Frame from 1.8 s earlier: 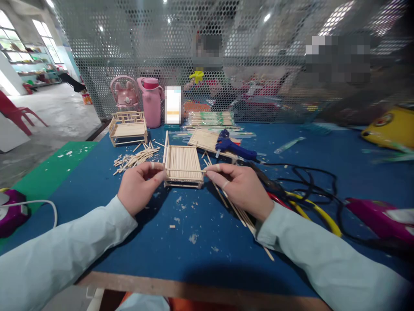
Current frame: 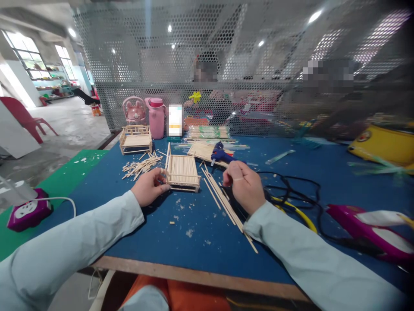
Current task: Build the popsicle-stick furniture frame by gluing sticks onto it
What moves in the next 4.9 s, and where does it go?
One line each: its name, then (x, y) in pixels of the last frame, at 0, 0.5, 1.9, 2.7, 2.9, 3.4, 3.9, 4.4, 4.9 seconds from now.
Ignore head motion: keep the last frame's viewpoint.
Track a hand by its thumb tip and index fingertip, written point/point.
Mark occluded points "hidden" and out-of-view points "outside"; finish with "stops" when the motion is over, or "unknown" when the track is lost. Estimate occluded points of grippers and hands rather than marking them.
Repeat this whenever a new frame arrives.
partly built wooden stick furniture frame: (182, 171) (183, 171) (186, 174) (187, 185) (183, 185) stops
left hand: (170, 188)/(169, 178) (173, 186)/(168, 177) (172, 178)/(171, 173) (169, 172)/(164, 166) (168, 169)/(164, 162) (166, 167)/(163, 167) (168, 167)/(168, 162) stops
right hand: (230, 162)/(228, 179) (218, 171)/(220, 168) (217, 178)/(214, 162) (221, 193)/(215, 181) (212, 198)/(210, 188) (220, 180)/(215, 175) (179, 164)/(173, 170) (175, 165)/(170, 170) (175, 165)/(169, 170)

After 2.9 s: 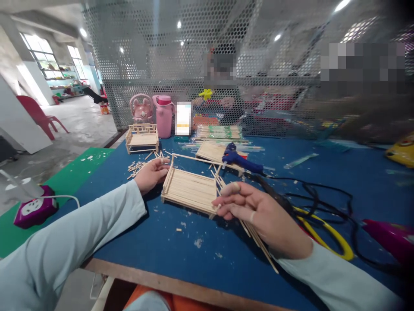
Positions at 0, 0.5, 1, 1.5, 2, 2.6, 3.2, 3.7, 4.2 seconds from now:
partly built wooden stick furniture frame: (191, 188) (191, 188) (189, 191) (189, 189) (189, 190) (191, 188) (191, 177) (187, 173) (188, 168)
left hand: (175, 170)/(171, 163) (173, 168)/(169, 167) (175, 168)/(175, 162) (175, 168)/(176, 163) (175, 169)/(177, 164) (178, 169)/(178, 166) (175, 183)/(174, 181) (178, 186)/(175, 183) (181, 184)/(174, 185)
right hand: (225, 206)/(222, 194) (234, 185)/(228, 180) (187, 166)/(180, 172) (183, 167)/(177, 171) (182, 166)/(175, 171) (219, 217)/(233, 215) (222, 178)/(210, 169) (182, 185)/(183, 179) (179, 179)/(184, 187)

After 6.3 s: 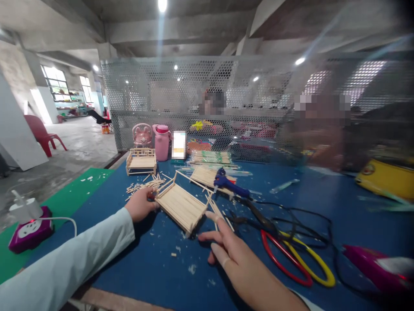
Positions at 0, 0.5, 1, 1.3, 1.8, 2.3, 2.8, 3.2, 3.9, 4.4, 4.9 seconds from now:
partly built wooden stick furniture frame: (182, 206) (180, 206) (177, 199) stops
short wooden stick: hidden (217, 225) (210, 223) (197, 215) (210, 211) (192, 217) (196, 207) (181, 195) (195, 210) stops
left hand: (160, 204)/(165, 196) (156, 204)/(154, 201) (207, 216)/(206, 227) (201, 201)/(196, 210) (213, 209)/(208, 207) (203, 214)/(203, 212) (208, 208)/(206, 207) (185, 191)/(183, 188) (184, 200)/(186, 207) (186, 211)/(181, 221) (191, 221)/(180, 218)
right hand: (214, 238)/(205, 213) (220, 235)/(223, 241) (211, 228)/(218, 241) (199, 220)/(201, 231) (192, 244)/(205, 262) (213, 217)/(212, 215) (203, 214)/(200, 202) (210, 205)/(208, 197) (207, 207)/(202, 206) (205, 202)/(200, 203) (204, 201)/(200, 201)

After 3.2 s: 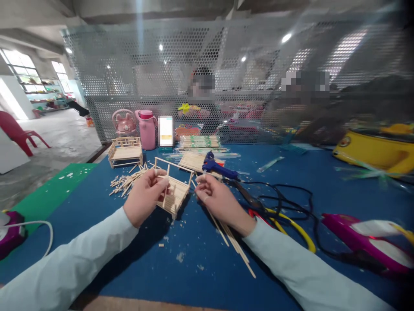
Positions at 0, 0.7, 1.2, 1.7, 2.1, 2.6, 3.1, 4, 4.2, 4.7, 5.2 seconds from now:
short wooden stick: (166, 184) (181, 198) (181, 197) (180, 196) (183, 196) (178, 190) (180, 193) (177, 185) (181, 200) (201, 189) (195, 186)
left hand: (170, 180)/(168, 176) (168, 189)/(171, 197) (171, 201)/(167, 211) (178, 210)/(167, 208) (178, 206)/(169, 216) (171, 207)/(161, 219) (171, 205)/(162, 219) (164, 197)/(155, 216) (171, 204)/(163, 223) (158, 199)/(157, 209) (141, 218)/(135, 193)
right hand: (198, 191)/(195, 183) (194, 193)/(188, 193) (192, 189)/(187, 190) (191, 188)/(187, 188) (191, 188)/(187, 190) (194, 183)/(188, 179) (192, 181)/(187, 186) (199, 183)/(201, 187) (191, 201)/(183, 196) (196, 200)/(189, 199) (193, 192)/(189, 195)

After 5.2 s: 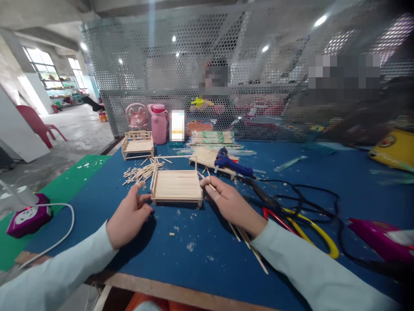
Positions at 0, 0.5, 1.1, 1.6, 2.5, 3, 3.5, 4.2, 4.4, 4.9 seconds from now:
partly built wooden stick furniture frame: (177, 186) (176, 198) (177, 200) (178, 204) stops
short wooden stick: (207, 181) (212, 173) (242, 151) (206, 170) (187, 174) (185, 173) (185, 173) (190, 175) stops
left hand: (153, 207)/(147, 184) (166, 264)/(169, 242) (173, 166)/(179, 162) (176, 177)/(176, 177) (177, 174)/(179, 173) (179, 172)/(180, 174) (179, 172)/(180, 171) (180, 170)/(179, 174) stops
right hand: (205, 186)/(200, 189) (209, 188)/(203, 175) (234, 164)/(234, 151) (218, 177)/(207, 168) (199, 176)/(198, 179) (197, 175)/(196, 178) (198, 176)/(197, 180) (207, 179)/(205, 182) (206, 181)/(204, 184) (206, 176)/(204, 180)

